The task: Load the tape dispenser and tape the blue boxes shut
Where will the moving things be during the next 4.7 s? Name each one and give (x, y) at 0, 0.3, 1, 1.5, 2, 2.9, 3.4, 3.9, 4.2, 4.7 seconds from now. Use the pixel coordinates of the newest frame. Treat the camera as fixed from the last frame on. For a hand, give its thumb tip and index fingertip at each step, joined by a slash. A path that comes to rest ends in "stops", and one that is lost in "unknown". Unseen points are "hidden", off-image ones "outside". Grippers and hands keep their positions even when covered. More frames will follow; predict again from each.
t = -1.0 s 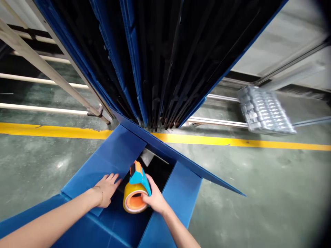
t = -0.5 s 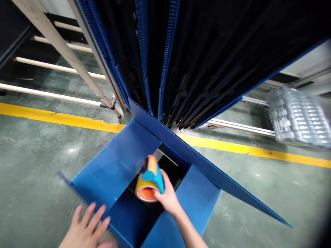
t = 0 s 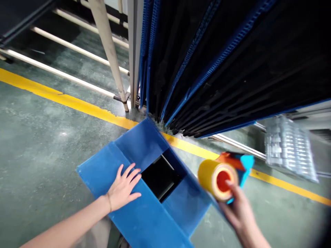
blue and orange tape dispenser: (228, 176) (179, 188) (110, 132) (120, 155) (138, 177) (138, 174) (136, 173) (187, 243) outside outside
blue corrugated plastic box: (145, 186) (147, 187) (141, 183) (119, 177) (126, 178) (137, 179) (143, 184) (135, 176) (145, 184) (153, 182)
left hand: (138, 195)/(139, 178) (138, 190)/(142, 173) (141, 185)/(143, 169) (99, 132)/(110, 140) (99, 119)/(99, 124) (113, 132)/(114, 134) (127, 142)/(121, 141) (124, 139)/(114, 134) (145, 158)/(134, 144) (168, 184)/(160, 170)
right hand: (227, 179)/(221, 172) (180, 190)/(178, 186) (110, 146)/(121, 125) (123, 169)/(128, 147) (144, 193)/(139, 170) (144, 189)/(140, 168) (138, 189)/(138, 166) outside/(191, 237) outside outside

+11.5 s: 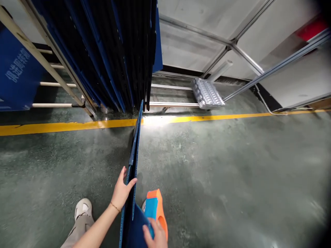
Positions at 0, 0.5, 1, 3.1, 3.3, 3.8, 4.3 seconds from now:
blue and orange tape dispenser: (154, 212) (201, 207) (154, 212) (148, 154) (130, 176) (129, 176) (55, 150)
blue corrugated plastic box: (133, 186) (97, 200) (88, 193) (110, 185) (97, 190) stops
right hand: (144, 227)/(146, 221) (195, 207)/(195, 210) (144, 213)/(146, 211) (145, 164)/(149, 163) (127, 186)/(130, 186) (125, 190)/(127, 190) (58, 148)/(66, 146)

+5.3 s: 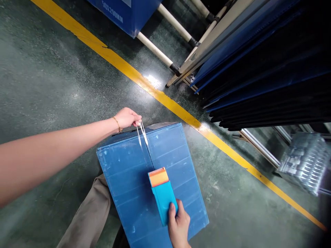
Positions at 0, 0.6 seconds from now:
blue and orange tape dispenser: (163, 195) (157, 183)
right hand: (171, 202)/(168, 203) (166, 186)/(165, 193)

